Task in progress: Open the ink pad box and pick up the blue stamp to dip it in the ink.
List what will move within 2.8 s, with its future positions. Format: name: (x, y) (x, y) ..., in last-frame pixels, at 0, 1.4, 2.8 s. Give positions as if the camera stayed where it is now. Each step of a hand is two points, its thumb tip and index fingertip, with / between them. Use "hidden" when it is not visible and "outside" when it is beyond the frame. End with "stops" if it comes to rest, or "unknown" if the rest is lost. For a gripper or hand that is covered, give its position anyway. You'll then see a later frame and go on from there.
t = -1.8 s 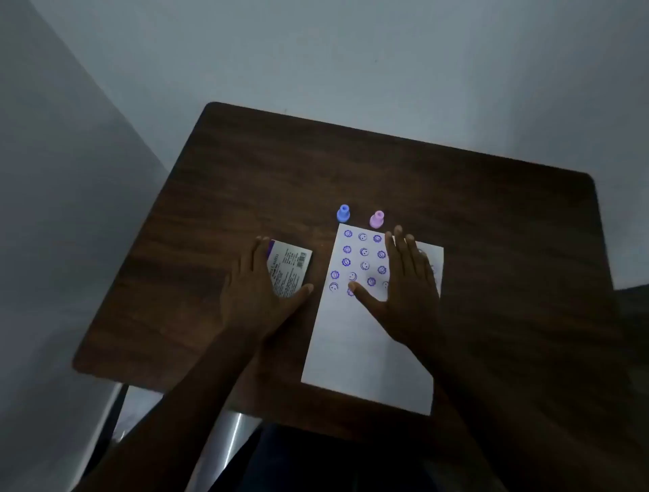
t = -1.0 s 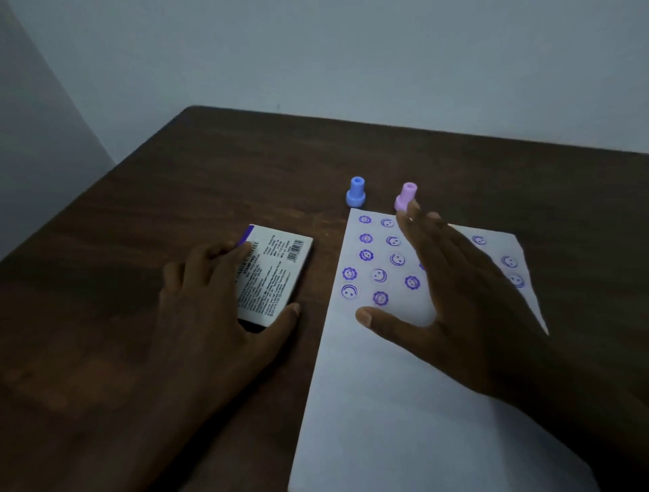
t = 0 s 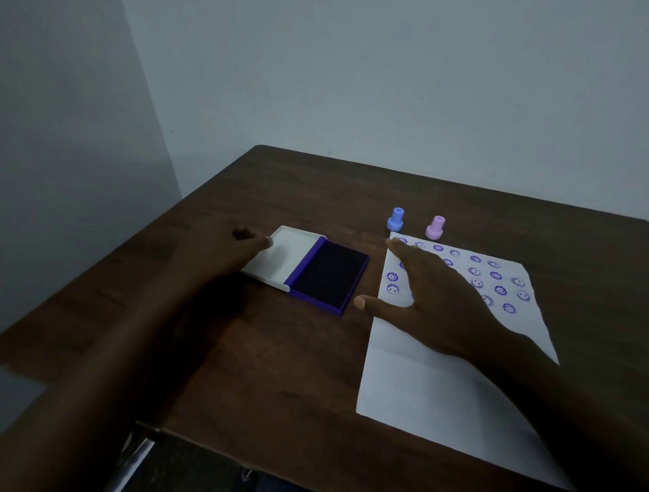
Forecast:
blue stamp: (396, 219) (343, 198) (330, 267)
blue stamp cap: hidden (337, 201) (310, 219)
left hand: (273, 237)/(261, 245) (304, 189)/(313, 192) (308, 216)/(316, 215)
right hand: (361, 300)/(388, 237) (346, 186)/(343, 189) (327, 267)/(325, 251)

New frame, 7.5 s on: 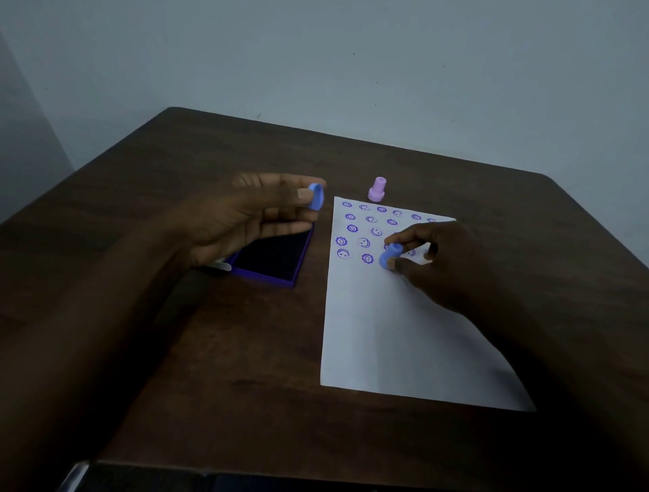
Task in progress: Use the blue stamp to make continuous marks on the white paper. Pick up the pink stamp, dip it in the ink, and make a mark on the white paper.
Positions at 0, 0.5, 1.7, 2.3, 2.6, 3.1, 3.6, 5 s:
blue stamp: (391, 256) (391, 255) (387, 216) (364, 222) (361, 186) (343, 180) stops
pink stamp: (377, 189) (377, 189) (377, 189) (377, 189) (377, 189) (377, 189) (377, 189) (340, 161)
blue stamp cap: (316, 197) (333, 197) (346, 215) (348, 225) (348, 192) hidden hidden hidden
left hand: (306, 196)/(324, 182) (317, 203)/(337, 194) (337, 222)/(355, 198) (342, 238)/(357, 208) (344, 207)/(345, 173) (287, 168)/(286, 155) (288, 168)/(289, 156) (301, 171)/(304, 154)
right hand: (386, 256)/(386, 243) (384, 255)/(386, 243) (391, 232)/(394, 209) (369, 235)/(370, 210) (367, 196)/(369, 174) (342, 180)/(342, 169) (354, 169)/(353, 155) (348, 168)/(339, 152)

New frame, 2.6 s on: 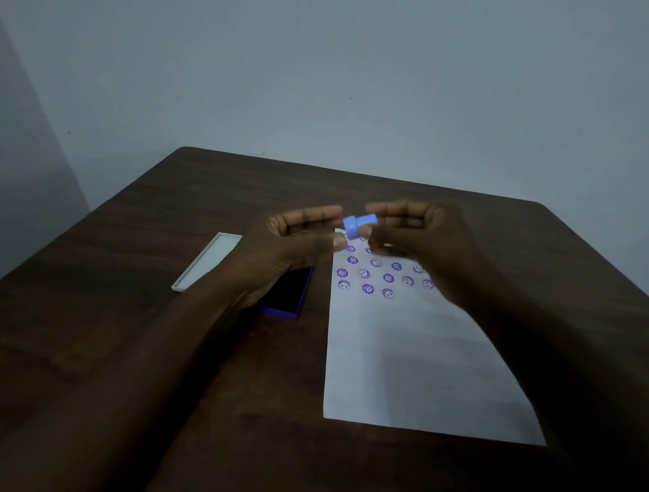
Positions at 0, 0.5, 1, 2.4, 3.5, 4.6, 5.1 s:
blue stamp: (360, 223) (344, 214) stops
pink stamp: (374, 223) (374, 223) (374, 223) (340, 200) (279, 278) (418, 238) (411, 285)
pink stamp cap: hidden hidden hidden (302, 199) (263, 185) (275, 195) (277, 197)
left hand: (344, 244)/(344, 211) (290, 206)/(290, 195) (291, 206)/(292, 195) (303, 210)/(307, 194) (262, 190)/(267, 178) (270, 199)/(277, 182) (273, 201)/(281, 183)
right hand: (365, 232)/(367, 212) (343, 213)/(342, 203) (354, 203)/(352, 190) (347, 206)/(339, 192) (272, 283)/(273, 275) (415, 238)/(418, 225) (405, 283)/(409, 271)

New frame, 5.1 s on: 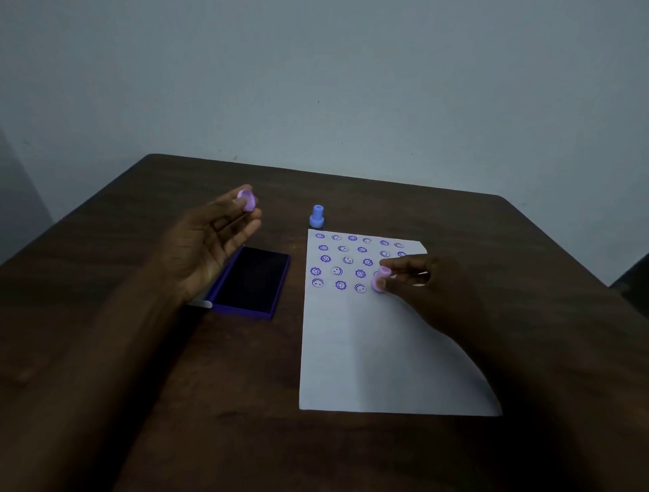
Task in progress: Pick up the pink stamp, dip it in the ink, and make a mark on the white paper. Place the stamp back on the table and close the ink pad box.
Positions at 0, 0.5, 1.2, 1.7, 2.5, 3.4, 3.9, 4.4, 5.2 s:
pink stamp: (381, 278) (381, 282) (380, 282) (380, 281) (360, 236) (311, 232) (345, 207) (338, 218) (338, 218)
pink stamp cap: (246, 200) (247, 200) (252, 203) (248, 200) (276, 220) (297, 234) (340, 213) hidden hidden
left hand: (241, 204)/(249, 187) (243, 204)/(250, 187) (247, 206)/(255, 191) (243, 204)/(250, 188) (272, 230)/(282, 207) (301, 249)/(303, 217) (243, 204)/(246, 197) (231, 197)/(236, 191) (211, 201)/(212, 194)
right hand: (374, 277)/(378, 265) (374, 280)/(377, 269) (376, 281)/(378, 276) (373, 282)/(375, 276) (361, 245)/(359, 228) (313, 241)/(311, 222) (343, 208)/(344, 201) (337, 220)/(337, 215) (300, 234)/(316, 198)

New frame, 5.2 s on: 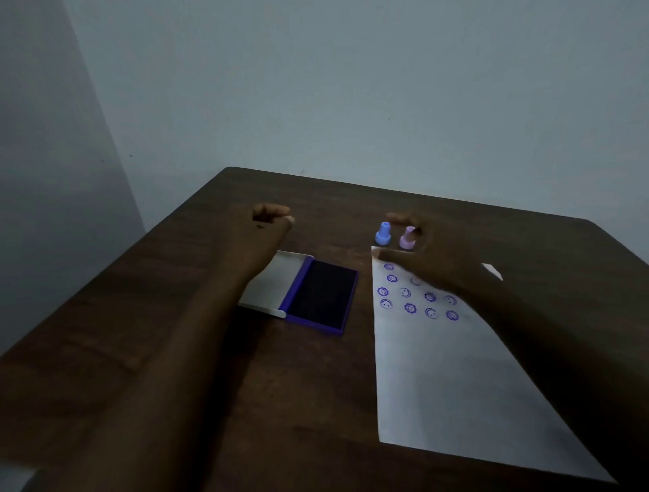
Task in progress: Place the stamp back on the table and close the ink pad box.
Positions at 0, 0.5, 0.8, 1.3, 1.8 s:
purple ink pad box with white lid: (301, 290) (301, 290) (298, 286) (329, 292) (338, 294)
left hand: (289, 214)/(290, 207) (255, 218)/(248, 246) (267, 219)/(260, 228) (356, 262)/(317, 238) (356, 284)/(316, 254)
right hand: (372, 252)/(388, 215) (333, 334)/(347, 241) (332, 334)/(350, 240) (335, 335)/(367, 230) (397, 333)/(424, 228)

